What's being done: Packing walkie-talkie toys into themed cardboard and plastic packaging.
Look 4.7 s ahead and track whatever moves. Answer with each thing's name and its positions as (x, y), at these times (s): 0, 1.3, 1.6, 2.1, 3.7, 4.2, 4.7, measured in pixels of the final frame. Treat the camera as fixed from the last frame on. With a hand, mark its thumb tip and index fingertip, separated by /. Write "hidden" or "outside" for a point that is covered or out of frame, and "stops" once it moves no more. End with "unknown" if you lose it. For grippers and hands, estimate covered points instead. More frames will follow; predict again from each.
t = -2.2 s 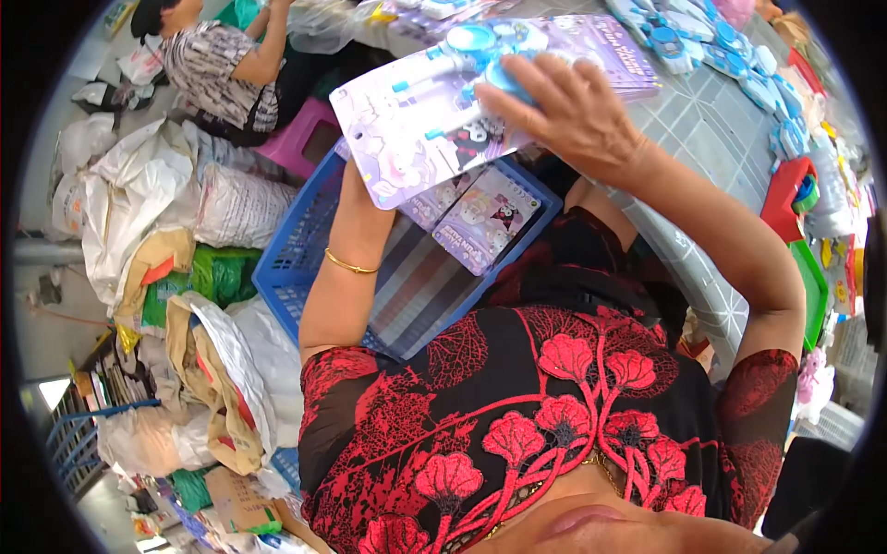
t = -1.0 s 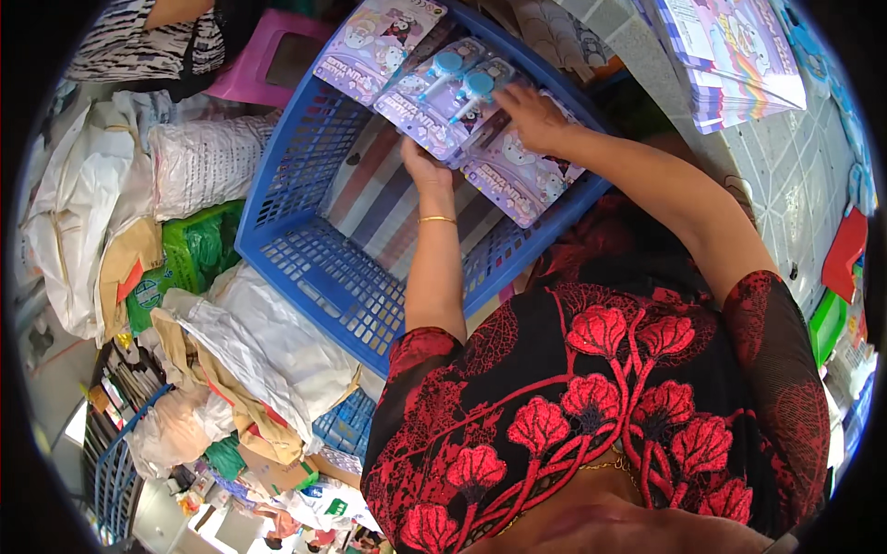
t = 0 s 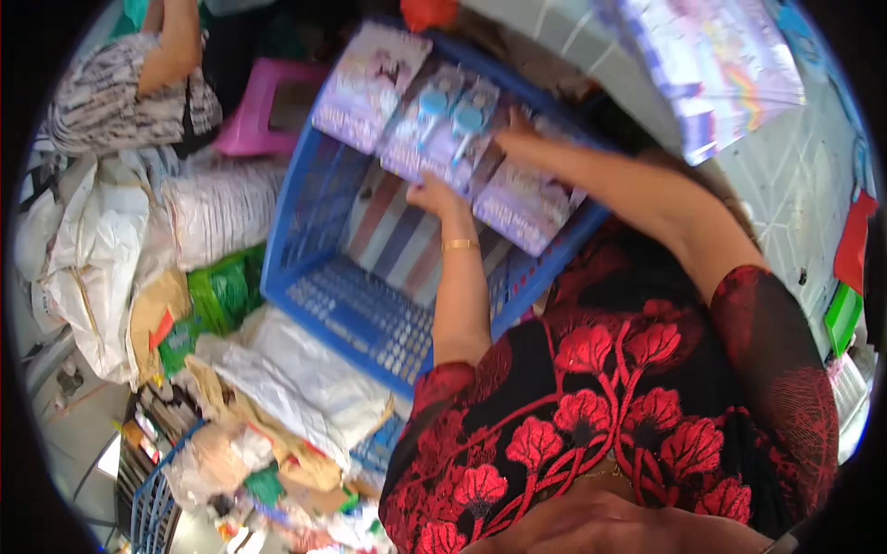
purple walkie-talkie toy pack: (443, 127) (486, 141) stops
purple walkie-talkie toy pack: hidden hidden hidden hidden (407, 134) (536, 235) (564, 207)
left hand: (432, 166)/(431, 174) outside outside outside (264, 244)/(297, 130) (450, 252)/(460, 235) (498, 211)/(502, 202)
right hand: (500, 137)/(521, 106) outside unknown

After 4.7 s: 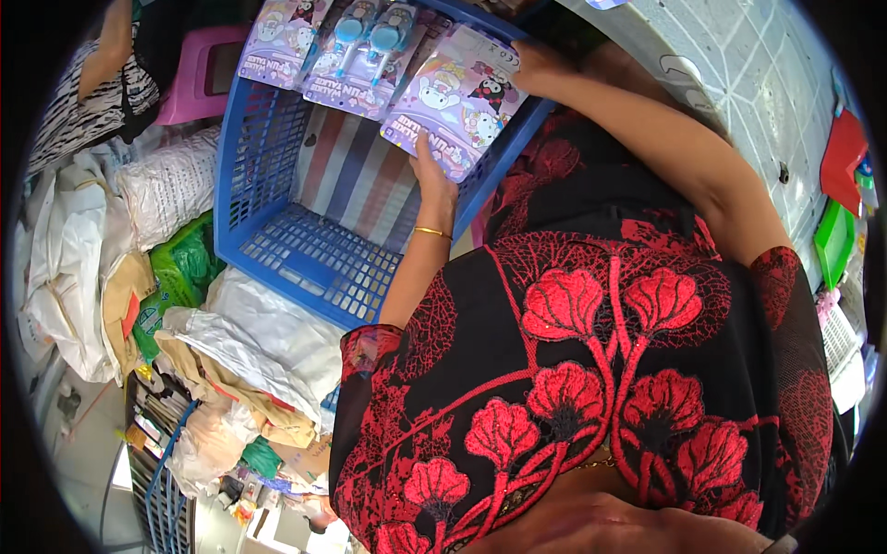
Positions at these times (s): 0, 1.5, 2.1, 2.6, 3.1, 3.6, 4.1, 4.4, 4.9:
purple walkie-talkie toy pack: (363, 53) (350, 57) (321, 29) (352, 35) (377, 51) (382, 136) (374, 60) (384, 60) (391, 54)
left hand: (422, 130)/(429, 122) (346, 86)/(325, 107) (288, 31)/(290, 22) (300, 40)/(300, 38) (313, 115)/(289, 122) (327, 130)/(326, 117) (328, 82)/(325, 76) (328, 80)/(323, 82) (376, 117)/(381, 116)
right hand: (518, 70)/(513, 43) (532, 68)/(522, 40) (519, 59)/(511, 26) (430, 17)/outside (417, 21)/(422, 14) (434, 52)/(409, 28) (506, 58)/(491, 39) (510, 74)/(502, 52) (525, 69)/(518, 46)

